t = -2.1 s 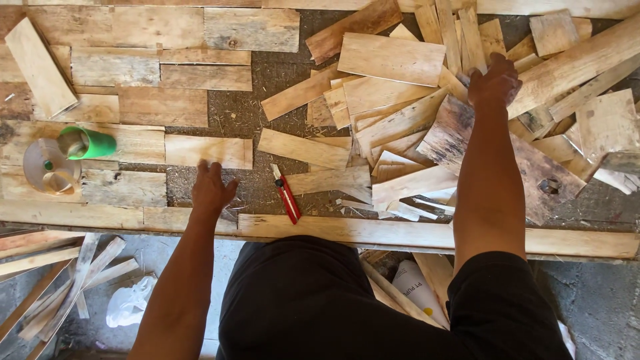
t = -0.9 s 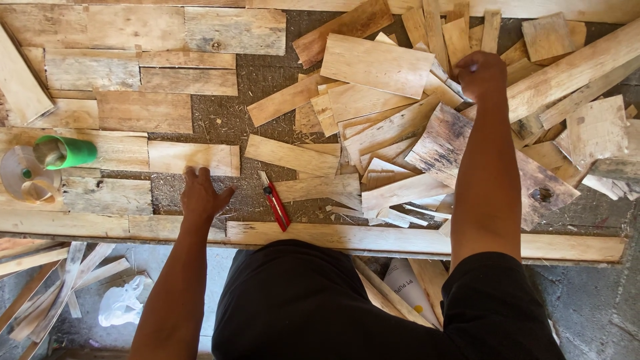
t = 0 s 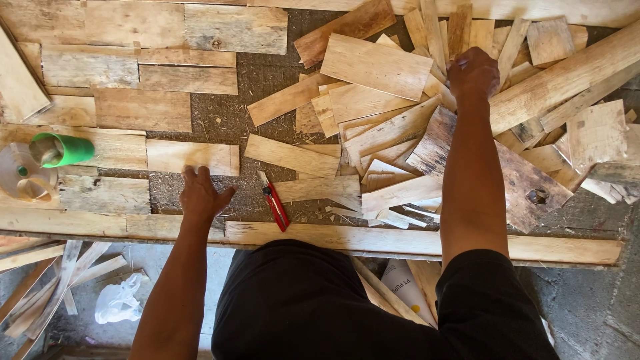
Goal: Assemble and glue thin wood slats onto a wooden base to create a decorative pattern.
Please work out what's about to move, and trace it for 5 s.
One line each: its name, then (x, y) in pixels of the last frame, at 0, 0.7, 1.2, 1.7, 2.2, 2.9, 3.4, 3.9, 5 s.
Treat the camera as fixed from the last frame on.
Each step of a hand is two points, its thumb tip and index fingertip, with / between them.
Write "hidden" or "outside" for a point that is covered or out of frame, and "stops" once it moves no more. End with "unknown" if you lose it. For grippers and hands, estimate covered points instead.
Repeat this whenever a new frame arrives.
thin narrow wood strip: hidden (452, 38) (502, 24) (430, 68) (316, 125) (200, 162) (190, 156) (189, 146) (198, 141)
left hand: (237, 188)/(204, 173) (240, 188)/(207, 174) (242, 188)/(207, 173) (243, 185)/(211, 166) (237, 189)/(213, 171) (205, 172)/(199, 169) (192, 147)/(198, 157) (173, 147)/(179, 155) (210, 171)/(187, 146)
right hand: (453, 66)/(460, 64) (452, 63)/(454, 65) (523, 9)/(523, 12) (436, 59)/(434, 62) (312, 134)/(318, 126) (213, 173)/(211, 161) (193, 174)/(188, 162) (221, 154)/(218, 145) (232, 147)/(230, 138)

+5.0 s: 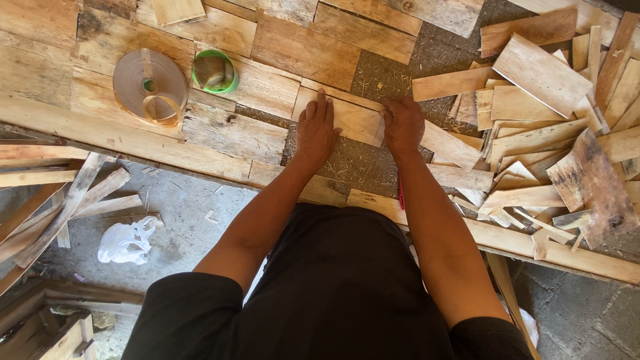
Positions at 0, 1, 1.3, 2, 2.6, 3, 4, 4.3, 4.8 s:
left hand: (340, 131)/(329, 99) (344, 139)/(328, 100) (344, 140)/(329, 100) (313, 126)/(309, 107) (314, 125)/(309, 108) (316, 127)/(310, 109) (347, 129)/(341, 100) stops
right hand: (383, 113)/(385, 103) (414, 133)/(433, 110) (380, 134)/(393, 119) (390, 131)/(399, 119) (387, 132)/(398, 119) (387, 133)/(399, 119) (384, 133)/(402, 109) stops

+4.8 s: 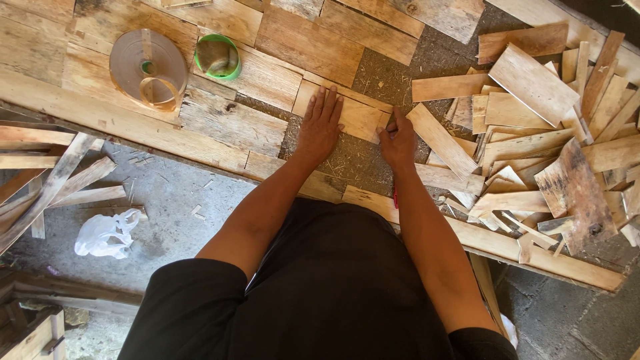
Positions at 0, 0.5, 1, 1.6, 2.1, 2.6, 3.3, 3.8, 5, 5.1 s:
red utility knife: (395, 195) (395, 195) (395, 195) (395, 195) (395, 195) (395, 195) (395, 195) (395, 195) (398, 163) (400, 166)
thin narrow wood strip: (348, 93) (350, 90) (349, 90) (349, 89) (350, 90) (340, 81) stops
pale rectangular wood slat: (341, 112) (342, 109) (340, 108) (340, 107) (340, 108) (333, 101) stops
left hand: (344, 124)/(339, 95) (344, 121)/(340, 92) (343, 124)/(337, 95) (336, 124)/(330, 98) (336, 124)/(331, 98) (336, 123)/(331, 97) (336, 122)/(331, 95) (344, 121)/(330, 96) (243, 151)/(241, 150) (214, 149)/(214, 148)
right hand: (378, 131)/(397, 107) (374, 139)/(400, 108) (370, 140)/(391, 110) (370, 139)/(390, 109) (370, 140)/(389, 110) (372, 141)/(393, 109) (375, 140)/(394, 111) (395, 145)/(409, 126) (400, 171)/(407, 167) (402, 172)/(408, 169)

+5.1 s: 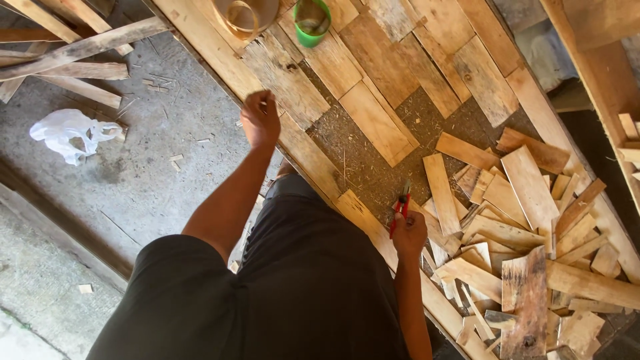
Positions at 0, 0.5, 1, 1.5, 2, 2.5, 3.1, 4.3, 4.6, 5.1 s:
red utility knife: (402, 207) (390, 176) (363, 132) (295, 71) (289, 68) (290, 67) (289, 67) (286, 78) (325, 105) (402, 186)
roll of brown paper tape: (245, 8) (245, 8) (262, 1) outside (265, 7) stops
short piece of brown tape: hidden hidden hidden (265, 61) (269, 75) (270, 76) (271, 73) (274, 79) (269, 77) (291, 85)
left hand: (271, 94)/(270, 95) (228, 10)/(233, 7) (249, 29)/(252, 23) (263, 68)/(265, 51) (272, 81)/(276, 60) (271, 84)/(278, 63) (268, 82)/(277, 59) (275, 85)/(282, 61) (275, 73)/(277, 46) (283, 79)/(285, 73)
right hand: (399, 213)/(404, 214) (389, 190)/(394, 189) (367, 148)/(372, 145) (313, 86)/(321, 78) (312, 80)/(314, 71) (311, 79)/(316, 72) (313, 78)/(316, 72) (303, 87)/(308, 83) (343, 114)/(343, 109) (409, 197)/(416, 193)

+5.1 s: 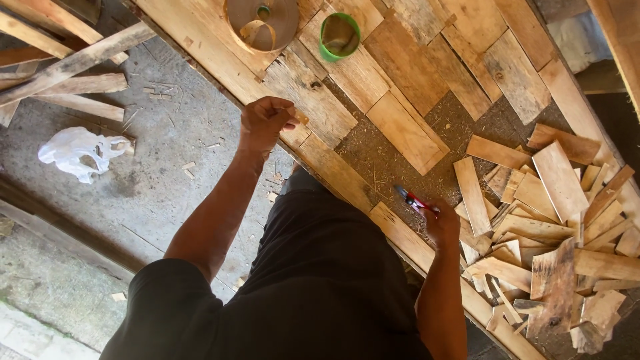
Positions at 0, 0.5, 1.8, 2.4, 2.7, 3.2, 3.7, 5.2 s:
red utility knife: (414, 201) hidden (424, 251) stops
short piece of brown tape: (300, 117) (322, 134) (329, 267) (342, 256) (345, 223) (344, 157) (345, 99) (345, 54)
left hand: (291, 111)/(292, 104) (328, 128)/(331, 127) (325, 248)/(324, 252) (341, 249)/(337, 233) (337, 218)/(332, 199) (340, 167)/(343, 148) (334, 93)/(339, 78) (351, 56)/(312, 48)
right hand: (421, 210)/(427, 205) (406, 198)/(408, 194) (334, 285)/(339, 281) (351, 275)/(351, 275) (355, 236)/(355, 221) (351, 164)/(351, 157) (353, 108)/(352, 105) (353, 63)/(365, 62)

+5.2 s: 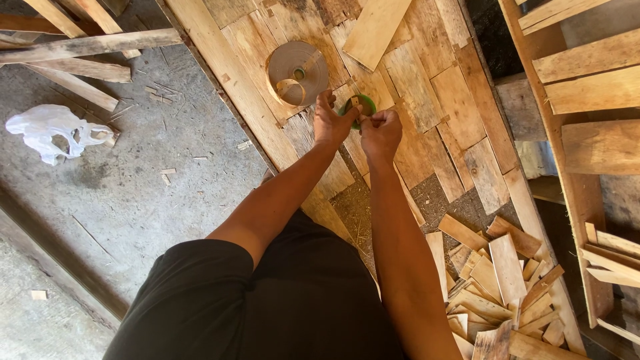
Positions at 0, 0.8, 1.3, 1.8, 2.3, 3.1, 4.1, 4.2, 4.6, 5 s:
red utility knife: (384, 289) (384, 289) (384, 289) (384, 289) (384, 289) (384, 289) (366, 271) (369, 270) (367, 265) (384, 282)
short piece of brown tape: (357, 106) (360, 126) (357, 116) (353, 114) (348, 123) (353, 192) (340, 216) (341, 214) (349, 213) (364, 222)
left hand: (361, 108)/(329, 92) (352, 103)/(349, 90) (348, 122)/(346, 115) (348, 118)/(340, 116) (343, 127)/(333, 121) (349, 193)/(342, 183) (335, 227)/(337, 221) (335, 224)/(338, 216) (343, 222)/(349, 211) (354, 229)/(367, 220)
right hand: (363, 115)/(373, 118) (369, 126)/(379, 118) (369, 111)/(375, 96) (351, 114)/(386, 104) (363, 108)/(393, 98) (367, 188)/(378, 179) (375, 273)/(383, 264) (374, 280)/(383, 269) (367, 278)/(377, 270) (384, 289)/(389, 285)

